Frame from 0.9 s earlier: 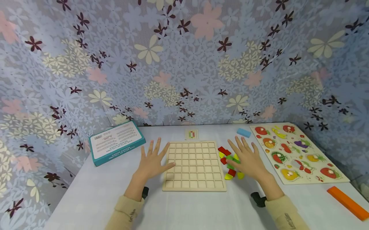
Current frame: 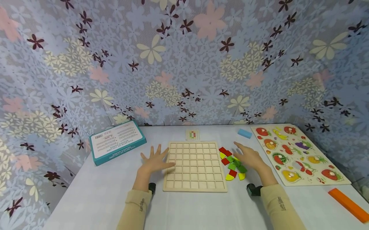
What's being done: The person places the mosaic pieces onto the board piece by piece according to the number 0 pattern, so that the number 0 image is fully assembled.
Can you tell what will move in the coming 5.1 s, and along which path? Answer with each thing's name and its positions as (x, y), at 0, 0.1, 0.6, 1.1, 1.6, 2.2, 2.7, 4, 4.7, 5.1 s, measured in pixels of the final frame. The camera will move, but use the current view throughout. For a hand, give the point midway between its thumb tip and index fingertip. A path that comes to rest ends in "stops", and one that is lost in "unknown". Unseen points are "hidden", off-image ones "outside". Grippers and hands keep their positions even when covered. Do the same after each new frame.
yellow quarter-circle mosaic piece: (236, 160) (236, 160) (236, 160) (237, 158) (237, 155) (236, 150) (227, 142) (199, 145) (192, 147) (190, 148)
left hand: (176, 155) (175, 157) (173, 154) (171, 158) (171, 161) (172, 163) stops
right hand: (237, 147) (237, 149) (239, 155) (239, 156) (240, 156) (238, 150) (229, 141) (202, 143) (195, 145) (194, 146)

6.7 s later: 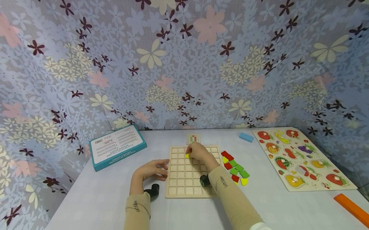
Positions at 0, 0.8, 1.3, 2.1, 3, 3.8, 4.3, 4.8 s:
right hand: (192, 155) (194, 153) (199, 153) (211, 153) (224, 156) (228, 160) (229, 161) (228, 157)

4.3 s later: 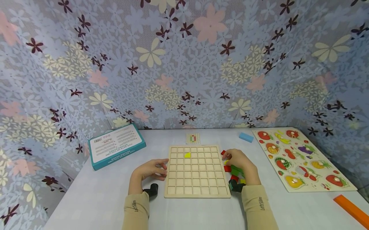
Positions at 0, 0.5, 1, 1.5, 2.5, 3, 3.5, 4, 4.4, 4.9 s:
yellow quarter-circle mosaic piece: (225, 160) (226, 156) (222, 154) (220, 152) (206, 153) (202, 153) stops
right hand: (228, 161) (228, 157) (224, 154) (223, 151) (208, 149) (207, 150) (205, 152) (205, 153) (206, 152) (212, 151)

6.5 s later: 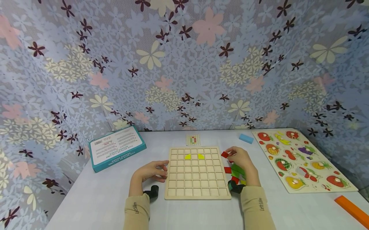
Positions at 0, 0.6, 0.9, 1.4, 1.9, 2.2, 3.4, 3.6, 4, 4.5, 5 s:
red square mosaic piece: (231, 159) (231, 159) (231, 158) (232, 154) (229, 149) (227, 149) (212, 151) (209, 151) (202, 152) (196, 154) (195, 156)
right hand: (231, 155) (233, 158) (234, 158) (235, 153) (233, 150) (231, 148) (216, 148) (213, 148) (207, 149) (201, 152) (199, 153)

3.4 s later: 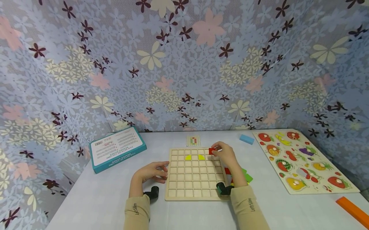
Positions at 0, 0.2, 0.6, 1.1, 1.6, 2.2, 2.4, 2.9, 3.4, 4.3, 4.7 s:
red square mosaic piece: (212, 151) (209, 151) (202, 152) (196, 155) stops
right hand: (216, 149) (213, 149) (207, 150) (201, 152) (200, 154) (203, 154) (203, 153) (204, 151) (214, 149) (226, 154) (229, 159)

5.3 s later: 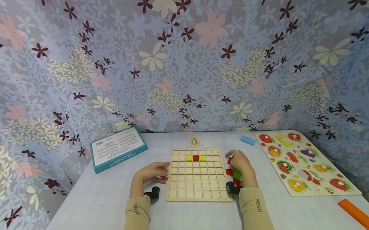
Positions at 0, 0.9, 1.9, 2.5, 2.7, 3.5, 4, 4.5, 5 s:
red square mosaic piece: (229, 161) (227, 155) (212, 156) (205, 162) (205, 163) stops
right hand: (234, 159) (229, 154) (216, 153) (211, 158) (211, 160) (210, 162) (209, 162) (209, 160) (218, 161)

